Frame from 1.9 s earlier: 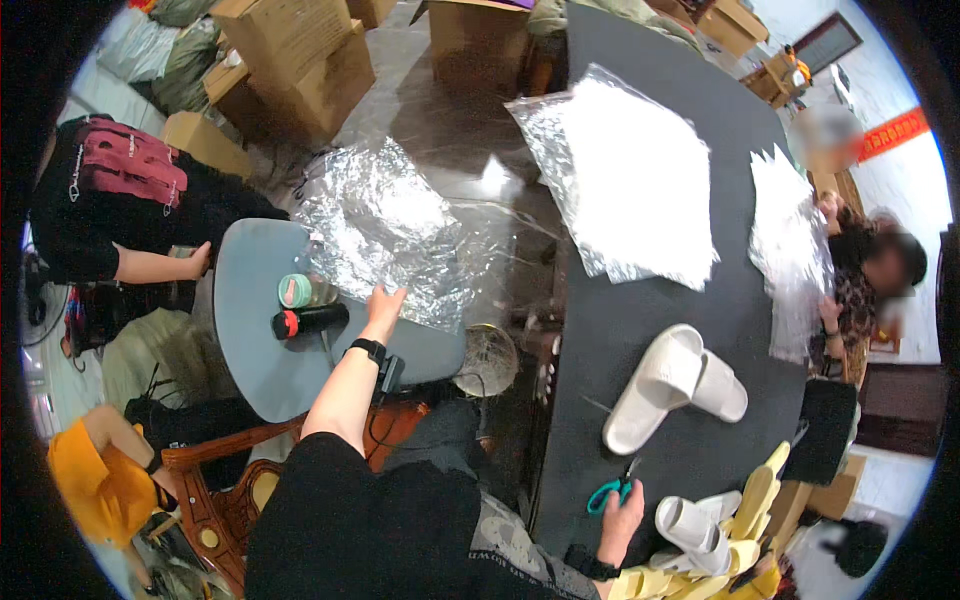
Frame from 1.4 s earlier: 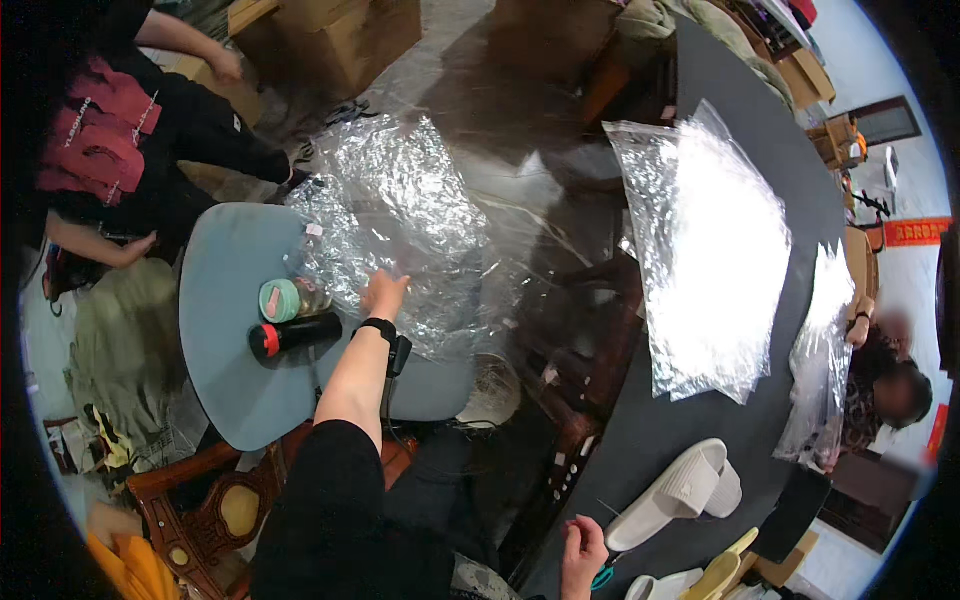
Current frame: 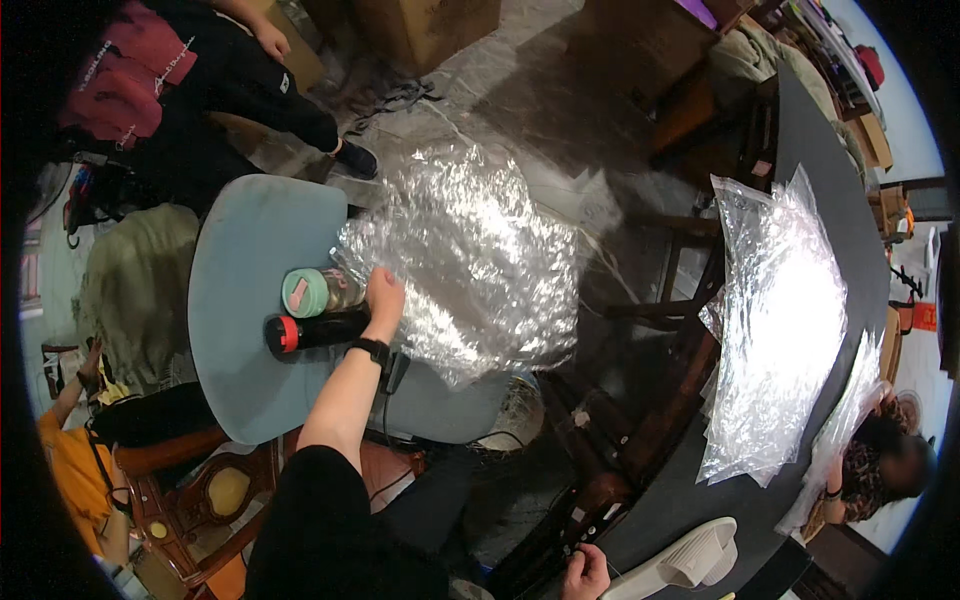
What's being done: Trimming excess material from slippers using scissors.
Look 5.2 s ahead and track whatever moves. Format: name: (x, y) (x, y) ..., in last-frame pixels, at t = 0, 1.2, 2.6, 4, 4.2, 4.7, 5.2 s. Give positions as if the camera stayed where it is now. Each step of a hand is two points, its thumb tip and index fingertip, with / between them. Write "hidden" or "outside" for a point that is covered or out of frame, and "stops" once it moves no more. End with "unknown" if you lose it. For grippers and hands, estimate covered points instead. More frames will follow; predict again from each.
bunch of clear plastic bags: (465, 262) (480, 268) (760, 373) (736, 283) (732, 310) (709, 330) (728, 304)
left hand: (395, 282)/(387, 277) (415, 288)/(415, 282) (649, 443)/(681, 378) (686, 300)/(684, 292) (696, 320)/(693, 306) (681, 317)/(680, 305) (684, 304)/(679, 302)
right hand: (581, 553)/(585, 545) (580, 551)/(584, 544) (552, 571)/(557, 558) (637, 595)/(651, 580) (645, 593)/(659, 574) (678, 557)/(720, 541) (681, 563)/(708, 567)

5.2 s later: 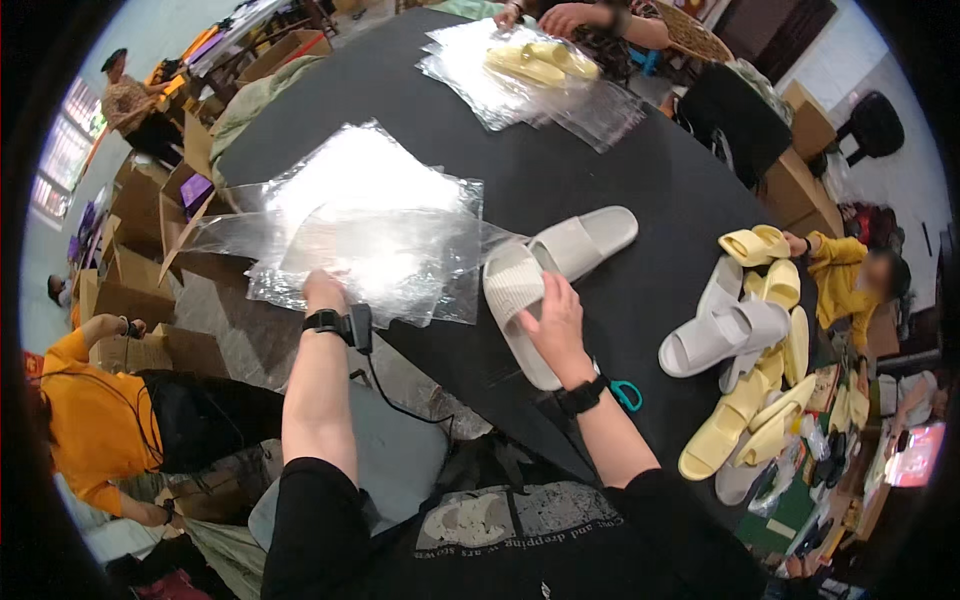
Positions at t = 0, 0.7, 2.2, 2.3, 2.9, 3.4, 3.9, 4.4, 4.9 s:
bunch of clear plastic bags: (353, 243) (381, 214) (364, 205) stops
off-white slipper: (521, 307) (525, 325) (407, 249) stops
left hand: (342, 288)/(344, 289) (352, 258)/(354, 256) (302, 329)/(305, 318) (274, 346)/(278, 328) unknown
right hand: (529, 310)/(545, 276) (553, 299)/(544, 291) (543, 380)/(535, 364) (546, 393)/(535, 379) (579, 437)/(568, 425) (604, 461)/(593, 449) (602, 464)/(592, 450) (604, 450)/(594, 440) (599, 434)/(589, 421)

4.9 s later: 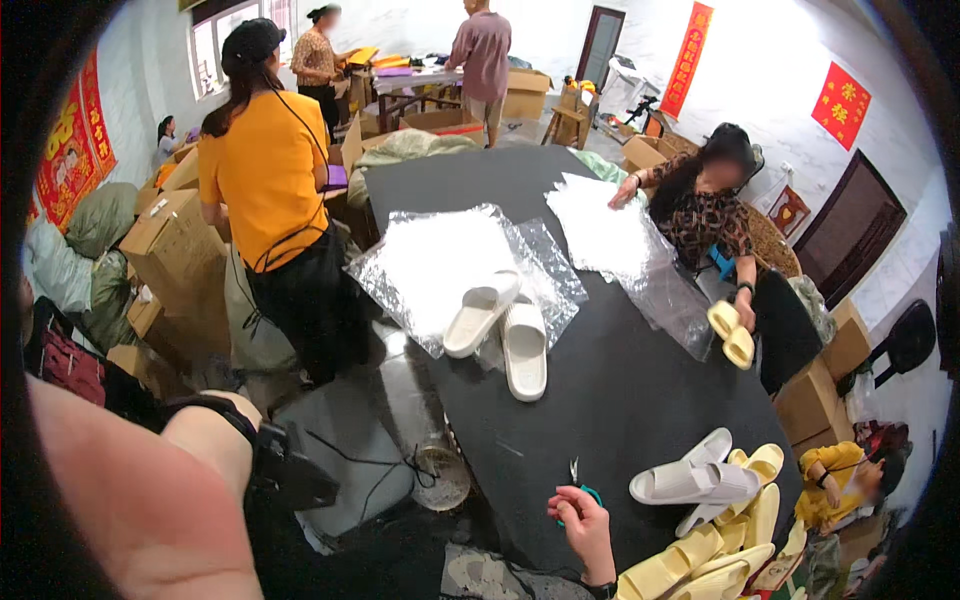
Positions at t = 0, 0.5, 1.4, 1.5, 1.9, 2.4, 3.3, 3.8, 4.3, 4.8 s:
left hand: outside/(228, 559) (242, 517)/(303, 400) (428, 513)/(429, 513) (422, 517)/(423, 517) (414, 529)/(410, 525) (386, 544)/(387, 544) (350, 563)/(360, 565) (332, 565)/(343, 570) (350, 572)/(364, 579) (373, 578)/(381, 581)
right hand: (562, 502)/(558, 490) (565, 498)/(563, 487) (562, 514)/(561, 506) (563, 517)/(562, 508) (583, 537)/(582, 528) (589, 539)/(588, 532) outside outside outside outside

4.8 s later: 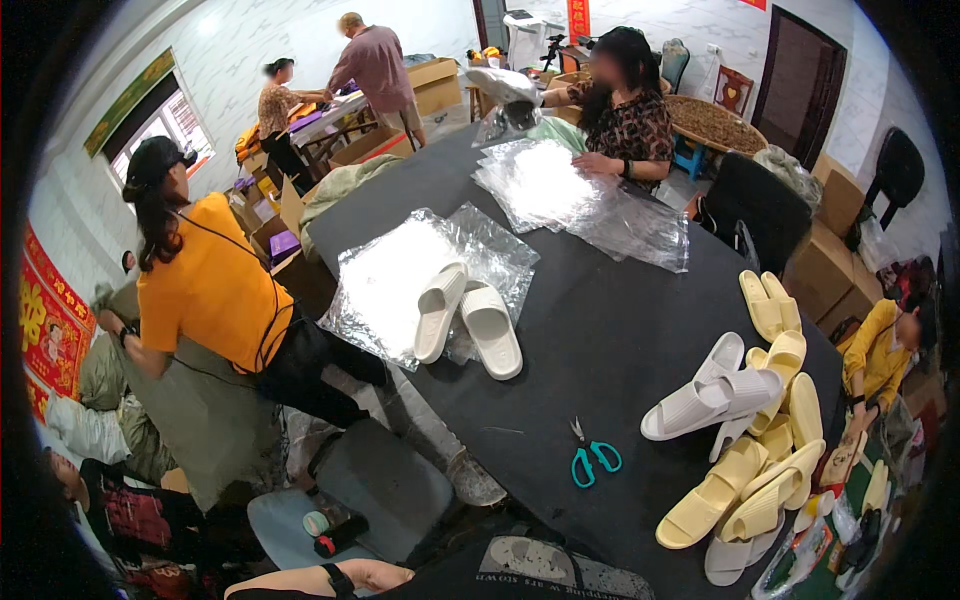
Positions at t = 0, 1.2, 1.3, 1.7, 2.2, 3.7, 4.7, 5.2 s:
teal-handled scissors: (590, 454) (590, 454) (590, 454) (590, 454) (586, 451) (603, 477) (640, 407) (697, 421)
light grey ribbed slipper: (710, 403) (710, 403) (710, 403) (710, 403) (710, 403) (710, 403) (714, 402) (732, 375)
left hand: (423, 588)/(436, 588) (445, 569)/(448, 569) (453, 571)/(456, 572) (470, 560)/(465, 560) (469, 470)/(471, 474) (523, 440)/(526, 421) (506, 454)/(505, 417) (507, 451)/(505, 414)
right hand: (646, 578)/(634, 570) (611, 591)/(603, 592) (613, 591)/(606, 593) (615, 512)/(615, 505) (586, 473)/(599, 452) (600, 488)/(613, 477) (637, 416)/(656, 404) (699, 420)/(702, 421)

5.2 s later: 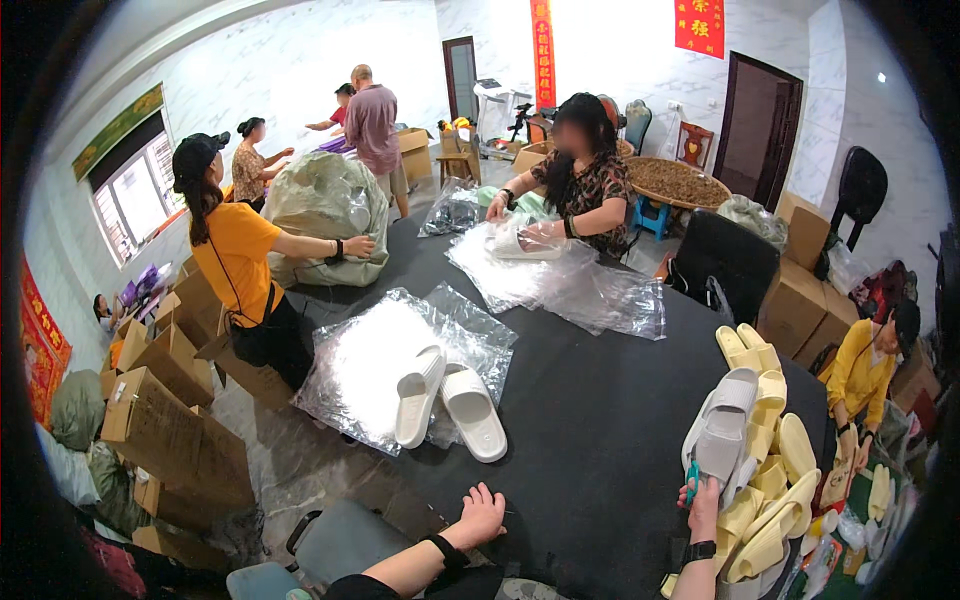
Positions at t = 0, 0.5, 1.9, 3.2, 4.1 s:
teal-handled scissors: (691, 480) (641, 506) (573, 546) (568, 547) (590, 533)
light grey ribbed slipper: (723, 432) (687, 450) stops
right hand: (693, 479)/(696, 479) (642, 516)/(643, 502) (579, 556)/(579, 543) (574, 555)/(574, 542) (582, 542)/(591, 527)

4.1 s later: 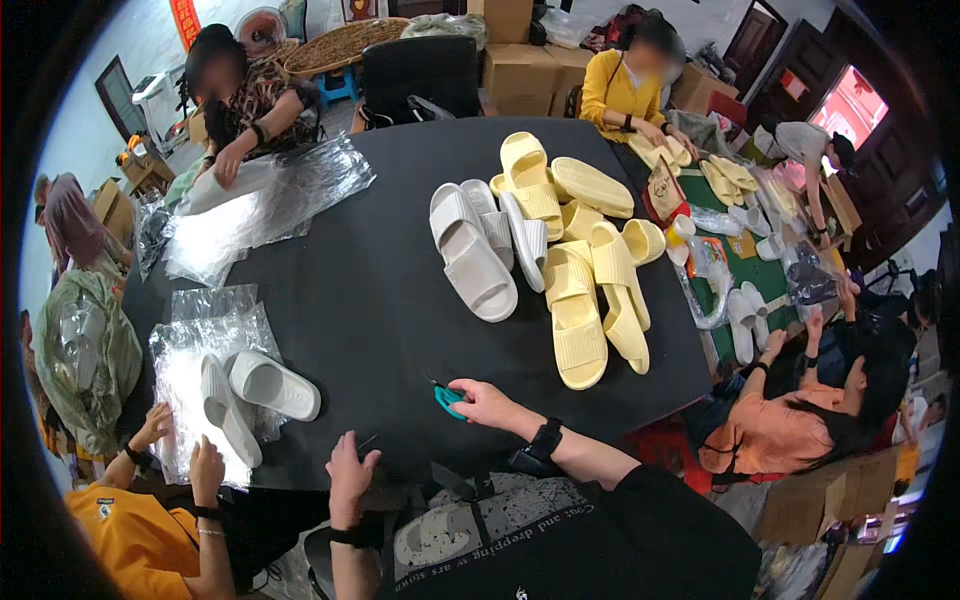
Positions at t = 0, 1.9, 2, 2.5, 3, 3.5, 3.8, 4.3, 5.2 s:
teal-handled scissors: (447, 396) (482, 397) (479, 397) (471, 399) (482, 391) (495, 388) (496, 390) (503, 389) (498, 384)
right hand: (452, 407)/(449, 387) (485, 407)/(482, 389) (486, 406)/(482, 387) (480, 413)/(473, 388) (485, 404)/(488, 383) (498, 399)/(502, 380) (497, 402)/(501, 381) (507, 398)/(505, 378) (503, 394)/(502, 376)

